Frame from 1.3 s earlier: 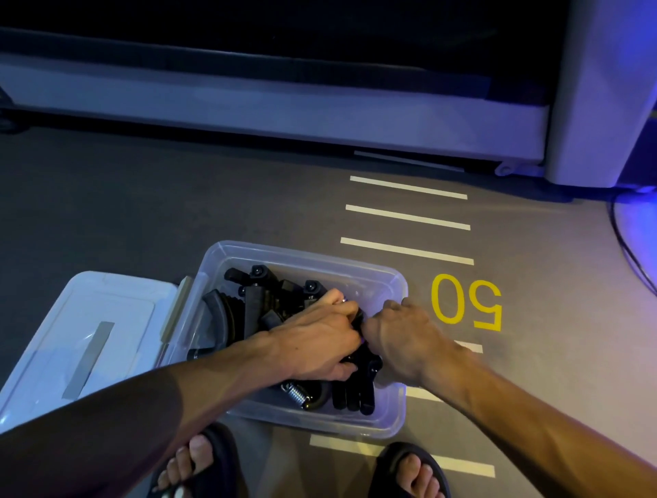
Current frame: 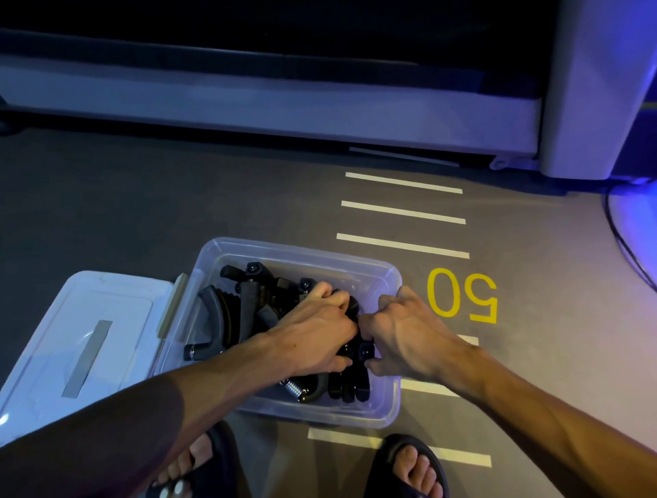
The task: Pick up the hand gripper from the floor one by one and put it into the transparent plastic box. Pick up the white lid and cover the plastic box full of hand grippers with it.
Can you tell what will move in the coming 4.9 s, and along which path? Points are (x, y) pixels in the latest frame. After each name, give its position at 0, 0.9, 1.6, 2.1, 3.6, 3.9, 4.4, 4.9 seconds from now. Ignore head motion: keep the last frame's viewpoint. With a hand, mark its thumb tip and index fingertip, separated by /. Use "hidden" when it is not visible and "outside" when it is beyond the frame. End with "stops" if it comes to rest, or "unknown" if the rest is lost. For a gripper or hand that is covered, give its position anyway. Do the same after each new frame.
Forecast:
white plastic lid: (88, 356) (88, 356) (88, 356) (88, 356) (88, 356) (78, 364) (91, 373) (209, 204)
transparent plastic box: (281, 332) (281, 332) (281, 332) (283, 332) (323, 321) stops
left hand: (356, 365)/(341, 342) (342, 348)/(348, 341) (362, 363)/(357, 338) (217, 246)/(203, 270) (75, 396)/(74, 387) (37, 444)/(16, 438) (14, 428)/outside (107, 240)/(113, 234)
right hand: (368, 363)/(371, 340) (363, 371)/(369, 347) (353, 341)/(372, 326) (392, 286)/(395, 282) (145, 278)/(132, 271) (140, 311)/(147, 274) (140, 310)/(161, 304) (320, 163)/(319, 174)

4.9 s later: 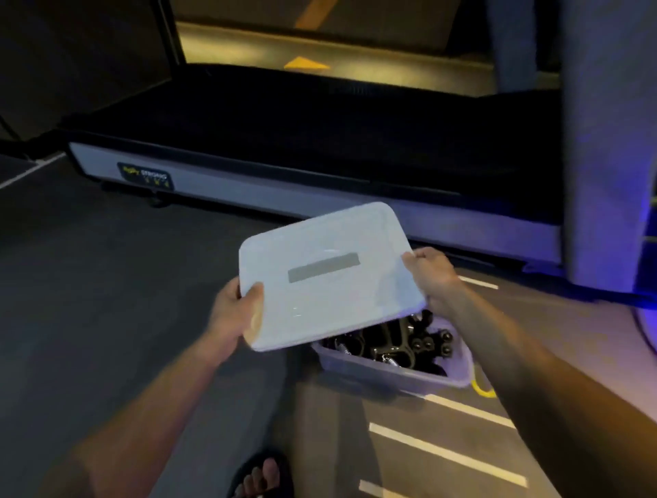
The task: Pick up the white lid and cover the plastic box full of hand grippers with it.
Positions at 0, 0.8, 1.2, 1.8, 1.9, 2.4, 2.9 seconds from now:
white plastic lid: (326, 273) (393, 314) (393, 319) stops
left hand: (260, 288)/(260, 285) (335, 298)/(334, 288) (333, 305)/(330, 288) (335, 307)/(317, 310) (335, 307)/(318, 311) (332, 305)/(318, 312) (329, 304)/(320, 306)
right hand: (403, 256)/(401, 263) (460, 332)/(469, 332) (459, 339)/(467, 346) (454, 339)/(476, 344) (457, 340)/(479, 338) (465, 339)/(473, 329) (462, 338)/(474, 337)

